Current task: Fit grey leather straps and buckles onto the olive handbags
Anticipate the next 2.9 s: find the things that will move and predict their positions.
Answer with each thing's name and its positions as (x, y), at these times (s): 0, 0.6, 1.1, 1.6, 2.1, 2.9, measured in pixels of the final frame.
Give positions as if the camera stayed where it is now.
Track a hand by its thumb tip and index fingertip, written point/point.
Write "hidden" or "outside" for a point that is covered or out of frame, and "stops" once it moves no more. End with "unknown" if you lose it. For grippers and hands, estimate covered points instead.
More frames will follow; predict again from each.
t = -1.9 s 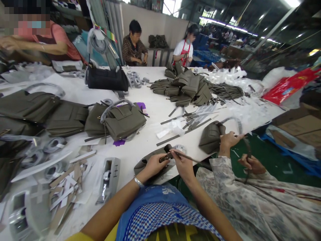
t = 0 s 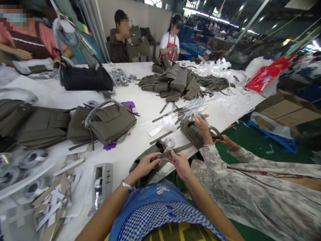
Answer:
grey strap with plastic wrap: (172, 152) (170, 152) (175, 146) (163, 143) (167, 144) (167, 157)
left hand: (161, 160)/(163, 154) (158, 157)/(160, 155) (159, 157)/(160, 153) (159, 157)/(159, 152) (160, 159)/(160, 153) (154, 166)/(153, 158)
right hand: (171, 151)/(167, 151) (171, 151)/(169, 149) (163, 155)/(161, 151) (160, 157)/(157, 156) (161, 154)/(158, 150) (174, 154)/(177, 161)

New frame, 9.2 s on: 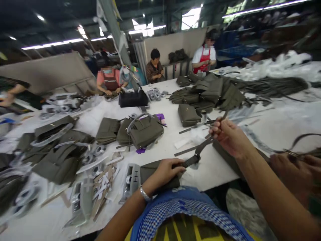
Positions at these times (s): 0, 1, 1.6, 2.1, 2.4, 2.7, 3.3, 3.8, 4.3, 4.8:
olive handbag: (158, 175) (159, 169) (160, 172) (158, 171) (157, 169) (158, 169) (165, 167) (168, 173) (163, 178) (159, 182)
grey strap with plastic wrap: (206, 143) (191, 172) (189, 172) (189, 168) (187, 170) (185, 169) (193, 156) (183, 146) (188, 139) (190, 146)
left hand: (186, 170)/(187, 165) (185, 175)/(186, 167) (189, 184)/(191, 177) (186, 179)/(187, 171) (183, 173)/(185, 166) (180, 167)/(181, 163) (146, 161)/(145, 159) (173, 162)/(171, 159) (168, 164)/(172, 162) (164, 170)/(166, 169)
right hand: (223, 120)/(219, 121) (196, 169)/(200, 178) (192, 178)/(194, 184) (190, 171)/(195, 180) (185, 177)/(185, 165) (185, 173)/(184, 167) (191, 159)/(185, 154) (184, 147)/(179, 145) (173, 166)/(173, 160) (168, 172)/(166, 167)

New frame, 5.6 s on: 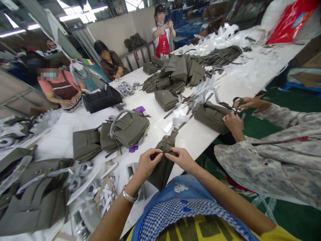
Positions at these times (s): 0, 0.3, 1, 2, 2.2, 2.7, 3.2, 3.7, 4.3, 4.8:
grey strap with plastic wrap: (177, 125) (177, 125) (175, 125) (171, 139) (174, 143) (172, 145) (169, 146) (163, 147) (164, 146) (166, 147)
left hand: (162, 155)/(163, 154) (164, 156)/(162, 154) (163, 159)/(162, 158) (171, 158)/(177, 156) (173, 163)/(176, 158) (172, 168)/(172, 163) (170, 169)/(168, 167) (165, 168)/(162, 162) (161, 168)/(162, 163) (162, 181)/(168, 176)
right hand: (166, 155)/(163, 154) (166, 156)/(163, 153) (165, 159)/(162, 154) (179, 146)/(168, 146) (176, 143)/(171, 143) (176, 155)/(170, 154) (169, 170)/(166, 164) (165, 179)/(161, 165) (161, 177)/(161, 176) (165, 177)/(161, 168)

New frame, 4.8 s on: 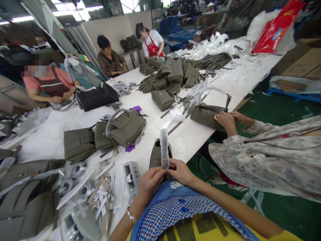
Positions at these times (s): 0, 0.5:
grey strap with plastic wrap: (164, 144) (150, 141)
left hand: (161, 177)/(167, 171) (148, 167)/(149, 168)
right hand: (164, 173)/(159, 165) (169, 171)/(165, 169)

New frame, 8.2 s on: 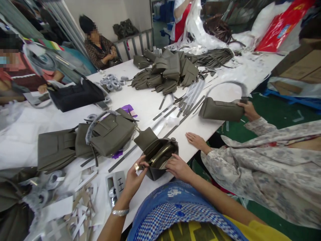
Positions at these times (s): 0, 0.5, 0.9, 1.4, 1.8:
left hand: (147, 167)/(147, 160) (130, 165)/(133, 162) (151, 139)/(154, 138) (166, 159)/(166, 144) (145, 156)/(146, 153)
right hand: (167, 170)/(166, 169) (170, 172)/(168, 176) (169, 173)/(166, 176) (171, 176)/(168, 177) (172, 174)/(169, 173)

